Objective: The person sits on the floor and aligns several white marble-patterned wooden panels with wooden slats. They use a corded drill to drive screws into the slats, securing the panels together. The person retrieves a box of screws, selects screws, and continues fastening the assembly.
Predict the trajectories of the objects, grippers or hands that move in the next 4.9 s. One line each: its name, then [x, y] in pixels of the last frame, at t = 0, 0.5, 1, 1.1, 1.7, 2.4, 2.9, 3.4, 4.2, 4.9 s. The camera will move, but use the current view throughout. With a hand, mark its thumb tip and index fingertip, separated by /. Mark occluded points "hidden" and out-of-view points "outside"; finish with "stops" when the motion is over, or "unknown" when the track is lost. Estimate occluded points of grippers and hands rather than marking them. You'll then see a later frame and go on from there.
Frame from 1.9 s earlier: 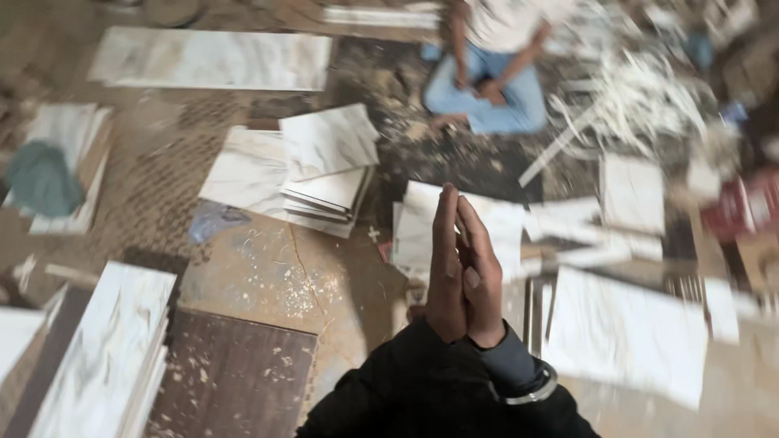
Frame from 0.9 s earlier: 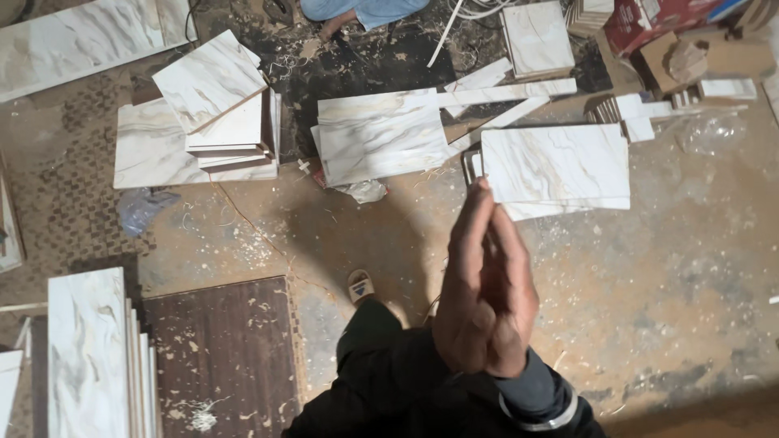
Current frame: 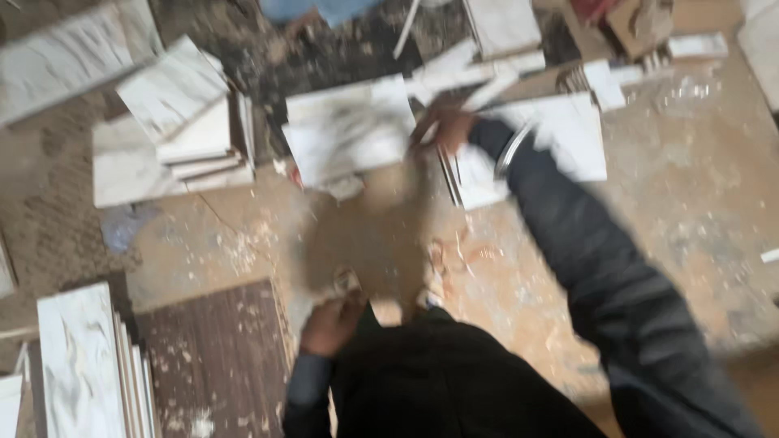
left hand: [364, 300]/[358, 302] [368, 299]/[362, 294] [307, 372]/[306, 386] [320, 385]/[317, 398] [287, 284]/[292, 285] [306, 278]/[307, 283] [309, 265]/[311, 269] [318, 256]/[319, 265] [311, 212]/[315, 213] [321, 265]/[322, 276]
right hand: [426, 144]/[416, 132] [421, 204]/[409, 193] [446, 177]/[435, 167] [444, 175]/[432, 166] [389, 125]/[384, 124] [378, 87]/[373, 86] [359, 56]/[353, 59] [373, 49]/[366, 56] [371, 74]/[365, 79] [405, 101]/[397, 103]

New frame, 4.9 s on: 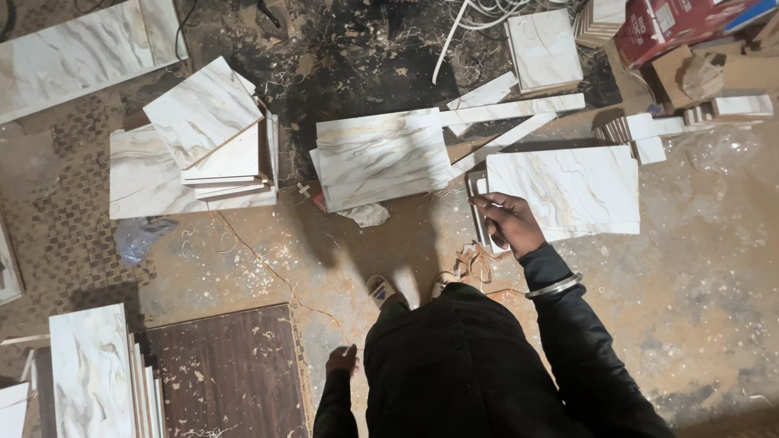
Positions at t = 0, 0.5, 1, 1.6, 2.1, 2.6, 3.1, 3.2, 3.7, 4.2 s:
wooden box of metal hinges: hidden hidden hidden hidden hidden hidden [375, 109] [375, 109] [366, 147] [323, 251]
left hand: [360, 333]/[359, 342] [376, 294]/[373, 299] [356, 322]/[356, 330] [351, 307]/[350, 312] [333, 316]/[334, 321] [321, 325]/[322, 330] [355, 305]/[356, 303] [362, 294]/[361, 292] [362, 305]/[360, 303] [351, 309]/[339, 309]
right hand: [482, 205]/[471, 202] [482, 206]/[471, 204] [477, 207]/[470, 201] [468, 197]/[463, 190] [456, 180]/[448, 180] [456, 134]/[447, 136] [421, 131]/[426, 139] [404, 142]/[411, 149] [370, 162]/[373, 171] [366, 260]/[377, 259]

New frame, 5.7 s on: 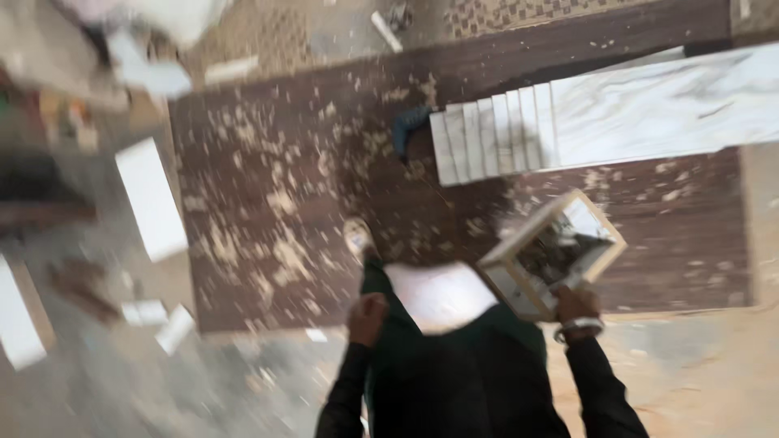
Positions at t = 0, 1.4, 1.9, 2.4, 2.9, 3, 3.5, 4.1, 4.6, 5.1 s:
wooden box of metal hinges: [555, 253] [466, 256] hidden hidden hidden hidden hidden hidden hidden hidden
left hand: [381, 298]/[381, 294] [509, 312]/[510, 306] [597, 351]/[602, 343] [746, 434]/[733, 419] outside outside outside outside outside outside
right hand: [555, 290]/[553, 287] [536, 430]/[545, 425] outside outside outside outside outside outside outside outside

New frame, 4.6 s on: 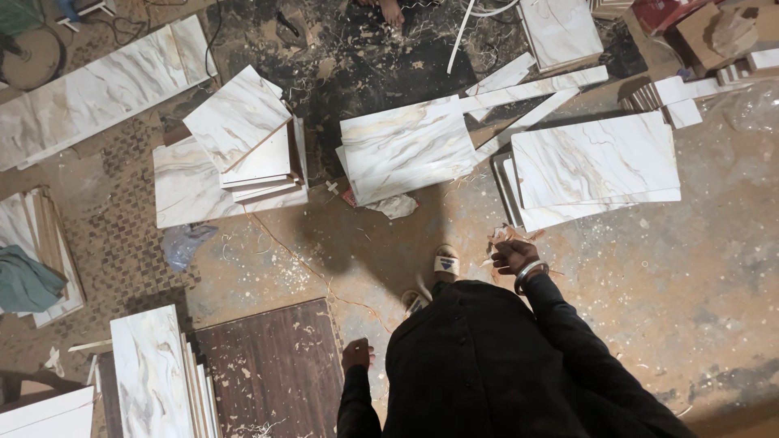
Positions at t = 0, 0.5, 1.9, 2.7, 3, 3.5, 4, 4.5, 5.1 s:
wooden box of brass screws: hidden hidden hidden hidden hidden [413, 123] [414, 151] [387, 350] outside
left hand: [369, 327]/[370, 329] [370, 312]/[370, 312] [364, 323]/[365, 323] [373, 343]/[374, 346] [383, 345]/[384, 347] [405, 320]/[403, 319] [412, 325]/[403, 324] [409, 365]/[395, 377] outside
right hand: [493, 237]/[490, 240] [494, 85]/[495, 59] [459, 179]/[456, 180] [476, 138]/[472, 139] [481, 93]/[479, 95] [415, 134]/[427, 146] [423, 187]/[430, 174] [432, 329]/[433, 320] outside

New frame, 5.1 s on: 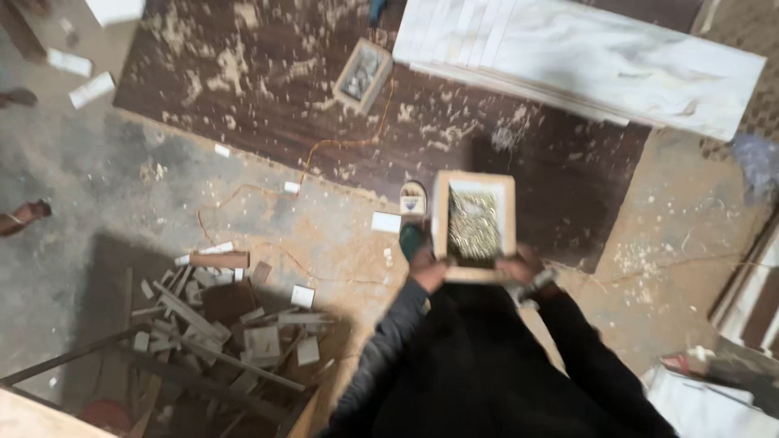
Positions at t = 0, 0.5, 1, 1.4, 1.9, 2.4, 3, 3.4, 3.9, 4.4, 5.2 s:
wooden box of metal hinges: [363, 75] [363, 75] [363, 75] [363, 75] [363, 75] [363, 75] [363, 75] [345, 94] [364, 121] stops
wooden box of brass screws: [473, 226] [351, 70] outside outside outside outside outside stops
blue corded drill: [379, 11] [379, 11] [379, 11] [379, 11] [386, 13] [358, 25] [337, 56] [322, 78] [302, 106] [317, 94] [366, 83]
left hand: [454, 260]/[450, 241] [329, 97]/[328, 80] outside outside outside outside [422, 12]/[431, 18] [343, 63]/[350, 78] [360, 107]/[357, 119] [360, 120]/[357, 120] [435, 49]/[440, 53]
right hand: [493, 251]/[494, 244] [366, 101]/[379, 97] outside outside [369, 4]/[394, 20] [337, 26]/[362, 35] [318, 66]/[320, 83] [301, 84]/[299, 98] [304, 82]/[300, 90] [319, 72]/[314, 79] [349, 57]/[351, 67]

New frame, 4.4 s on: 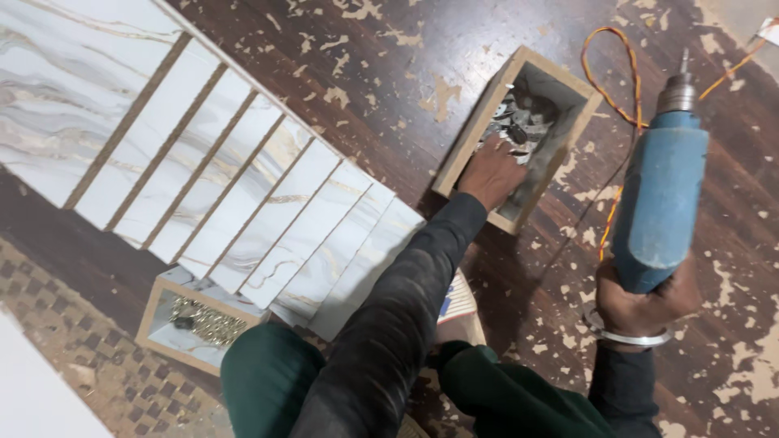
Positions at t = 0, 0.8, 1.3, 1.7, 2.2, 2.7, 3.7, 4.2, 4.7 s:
blue corded drill: [660, 195] [485, 206] [440, 204] [459, 232] [447, 209] [424, 227] [414, 255] [395, 279] [376, 290]
handful of metal hinges: hidden [303, 237] [300, 270] [294, 286] [291, 285] [291, 285] [291, 285] [291, 285] hidden
handful of brass screws: hidden hidden hidden hidden hidden hidden [250, 281] [264, 279] [269, 285]
left hand: [509, 171]/[513, 174] [311, 228]/[304, 218] [309, 267]/[298, 251] [314, 282]/[286, 260] [233, 315]/[200, 300] [248, 316]/[235, 289] [225, 271]/[249, 267] [236, 267]/[266, 252] [239, 275]/[266, 257]
right hand: [624, 255]/[654, 235] [513, 271]/[520, 244] [493, 271]/[484, 227] [499, 290]/[493, 256] [501, 280]/[485, 257] [480, 280]/[458, 236] [480, 284]/[453, 272] [449, 313]/[434, 282] [431, 319]/[404, 274]

